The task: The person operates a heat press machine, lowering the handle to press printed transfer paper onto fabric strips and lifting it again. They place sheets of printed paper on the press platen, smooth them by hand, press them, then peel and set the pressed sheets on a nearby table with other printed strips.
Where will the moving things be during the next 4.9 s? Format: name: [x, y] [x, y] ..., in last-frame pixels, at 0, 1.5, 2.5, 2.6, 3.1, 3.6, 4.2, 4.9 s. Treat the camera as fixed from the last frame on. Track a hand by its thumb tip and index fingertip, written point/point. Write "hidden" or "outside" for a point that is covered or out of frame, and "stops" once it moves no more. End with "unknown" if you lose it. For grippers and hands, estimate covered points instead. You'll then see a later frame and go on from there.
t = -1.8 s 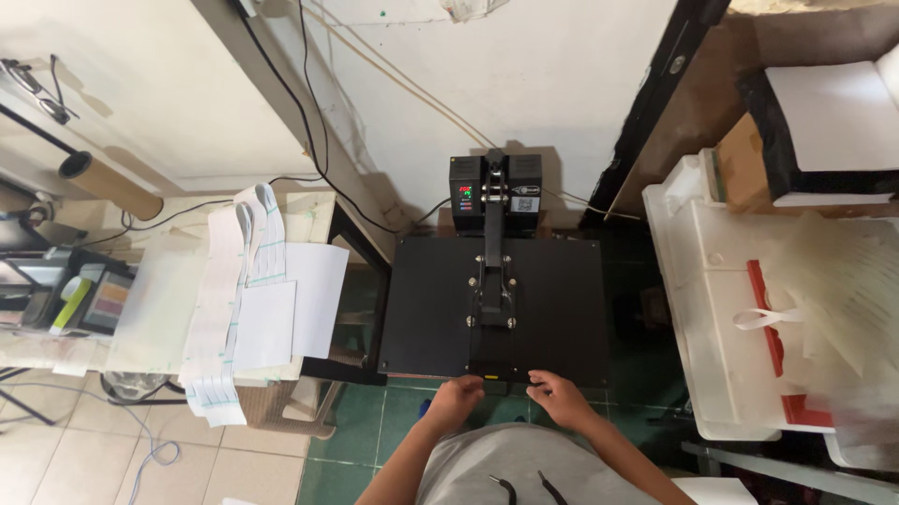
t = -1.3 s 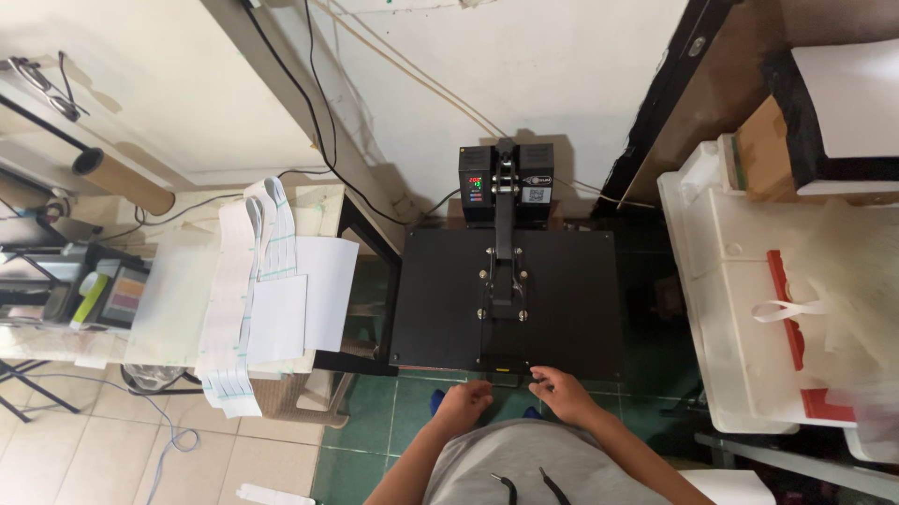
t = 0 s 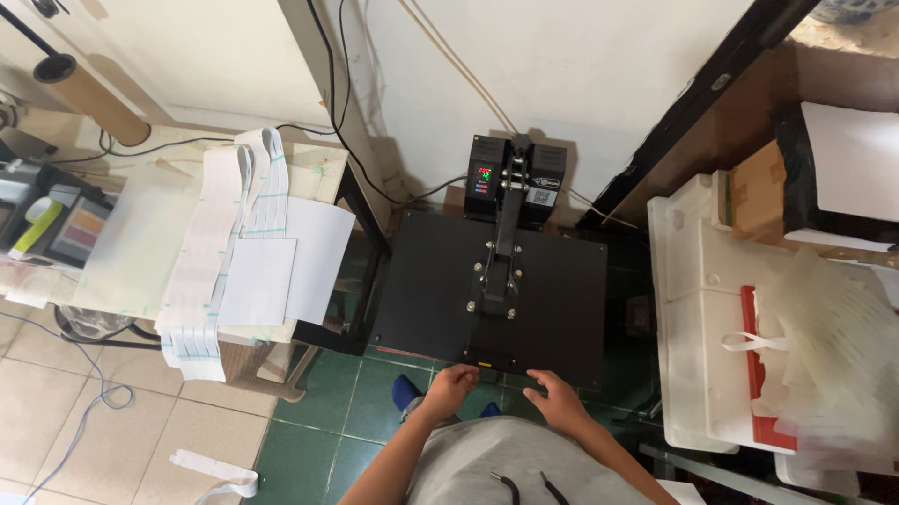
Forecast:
left hand: [474, 373]/[480, 370] [466, 374]/[465, 369] [448, 383]/[448, 374] [446, 382]/[446, 373] [454, 377]/[455, 369] [438, 380]/[439, 373] [446, 375]/[449, 364] [440, 372]/[442, 362]
right hand: [525, 392]/[528, 372] [514, 377]/[520, 359] [493, 389]/[499, 372] [493, 390]/[499, 373] [507, 385]/[513, 368] [490, 394]/[495, 374] [495, 387]/[505, 369] [495, 395]/[509, 374]

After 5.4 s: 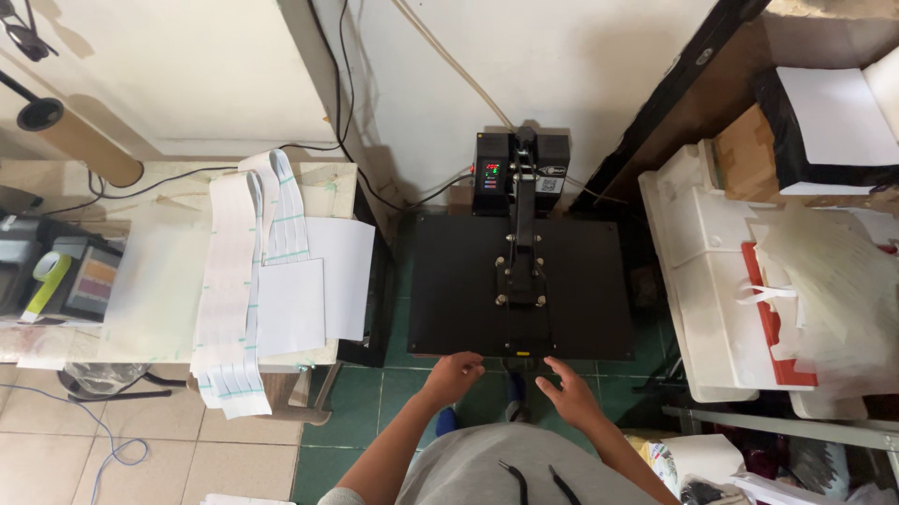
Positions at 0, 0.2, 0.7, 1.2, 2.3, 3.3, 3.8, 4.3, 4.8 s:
left hand: [481, 369]/[479, 359] [482, 368]/[480, 357] [487, 357]/[486, 347] [493, 354]/[490, 344] [487, 363]/[485, 352] [486, 364]/[484, 354] [582, 453]/[604, 415] [513, 417]/[510, 405] [482, 342]/[484, 339]
right hand: [537, 379]/[546, 356] [537, 376]/[546, 354] [537, 362]/[543, 341] [539, 358]/[542, 341] [535, 362]/[538, 345] [536, 365]/[539, 348] [527, 333]/[532, 306] [548, 346]/[555, 329] [532, 342]/[529, 325]

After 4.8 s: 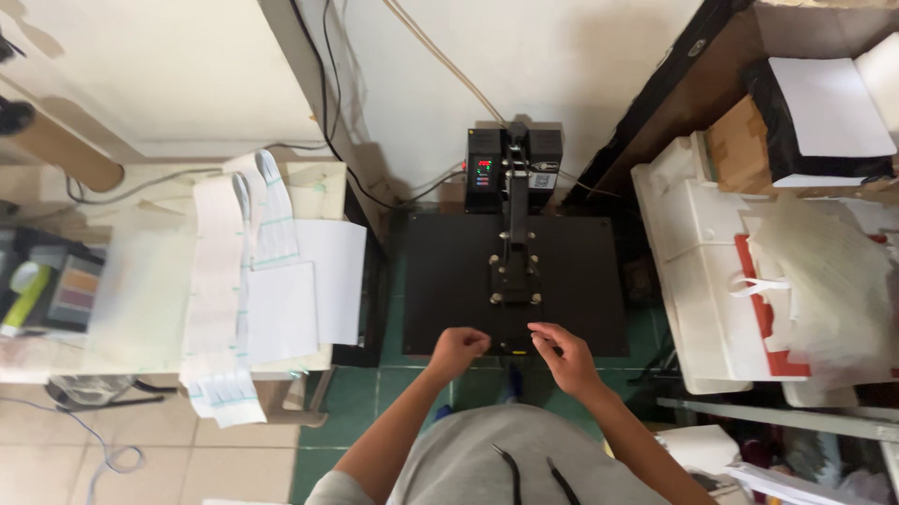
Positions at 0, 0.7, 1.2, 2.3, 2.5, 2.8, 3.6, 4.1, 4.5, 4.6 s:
black heat press lid with handle: [514, 285] [514, 285] [514, 285] [513, 295] [513, 298] [512, 291] [519, 276] [548, 260] [541, 263] [520, 258]
left hand: [484, 341]/[486, 339] [524, 377]/[532, 340] [437, 381]/[434, 361] [537, 378]/[530, 372] [539, 384]/[532, 383] [539, 373]/[532, 362] [546, 324]/[543, 290] [583, 168]/[577, 112] [568, 209]/[567, 163] [557, 311]/[556, 291]
right hand: [534, 341]/[531, 324] [539, 338]/[507, 340] [608, 366]/[587, 369] [538, 327]/[526, 349] [538, 331]/[526, 352] [538, 314]/[524, 340] [549, 272]/[528, 281] [586, 162]/[588, 114] unknown

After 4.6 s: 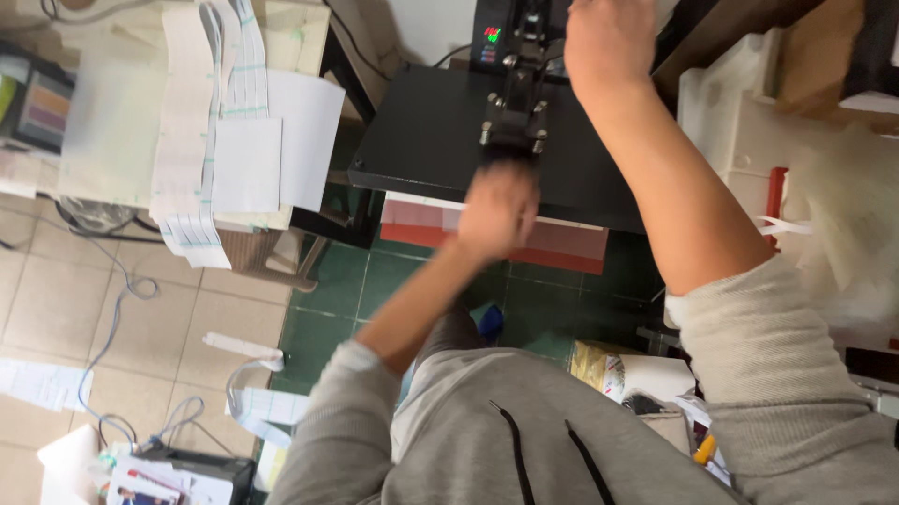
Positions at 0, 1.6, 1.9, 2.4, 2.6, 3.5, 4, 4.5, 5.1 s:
red sliding press platen: [534, 241] [481, 263] [480, 261] [474, 266] stops
white transfer paper strip: [426, 202] [426, 202] [426, 202] [426, 202] [426, 202] [418, 238] [415, 238] [416, 234] [425, 239]
left hand: [527, 208]/[530, 186] [488, 357]/[488, 339] [471, 346]/[468, 329] [359, 304]/[348, 298] [358, 290]/[349, 285] [389, 251]/[392, 250] [384, 255]/[389, 266] [382, 284]/[382, 232] [373, 294]/[385, 240]

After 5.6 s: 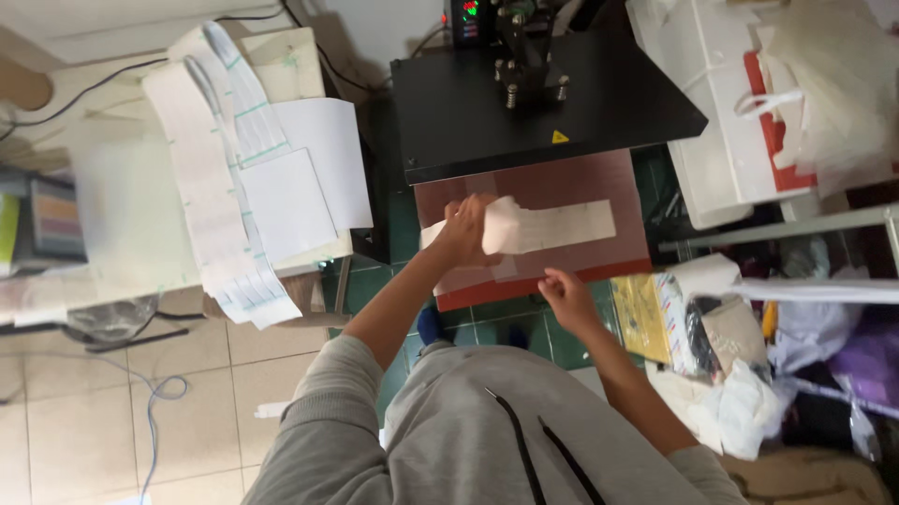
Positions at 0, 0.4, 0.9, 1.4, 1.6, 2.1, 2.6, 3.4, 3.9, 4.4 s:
white transfer paper strip: [523, 227] [570, 194] [504, 262] [236, 353] [182, 349] [120, 157] [211, 143] [212, 151] [206, 153] [218, 149]
left hand: [497, 258]/[491, 194] [575, 223]/[555, 158] [458, 272]/[444, 244] [186, 378]/[146, 357] [140, 362]/[101, 334] outside [187, 143]/[176, 134] [223, 197]/[201, 198] [199, 199]/[180, 189] [222, 230]/[215, 219]
right hand: [540, 282]/[547, 268] [588, 210]/[578, 193] [523, 235]/[520, 216] [296, 287]/[296, 268] [244, 286]/[227, 263] [103, 29]/outside [279, 174]/[291, 163] [327, 247]/[342, 242] [316, 250]/[329, 248] [330, 262]/[342, 256]

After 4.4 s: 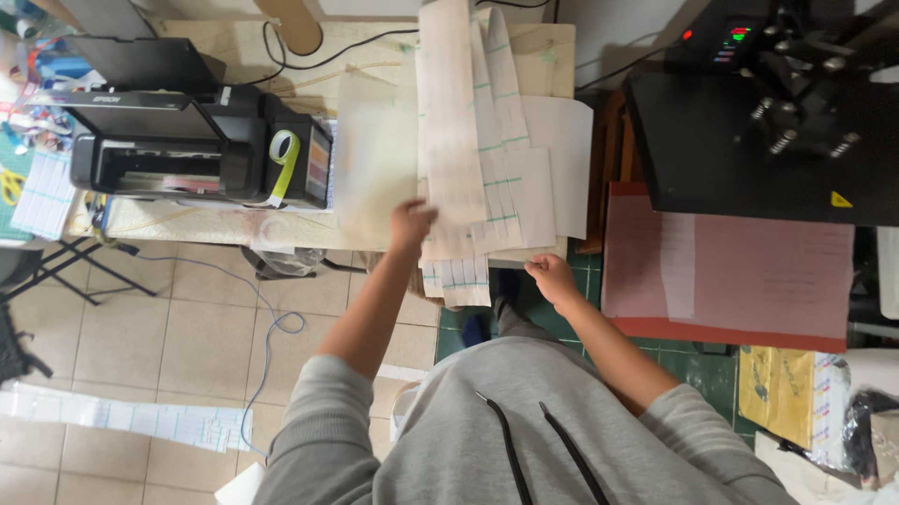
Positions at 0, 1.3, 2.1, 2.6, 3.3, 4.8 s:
translucent protective sheet: [737, 274] [737, 274] [748, 273] [732, 284] [697, 271] [736, 279]
left hand: [440, 206]/[429, 192] [706, 368]/[707, 341] [779, 323]/[776, 294] [772, 302]/[754, 281] [757, 378]/[730, 360] [698, 300]/[678, 293]
right hand: [521, 259]/[527, 255] [750, 387]/[768, 377] [830, 338]/[834, 337] [806, 287]/[815, 283] [797, 273]/[800, 280] [768, 345]/[765, 340]

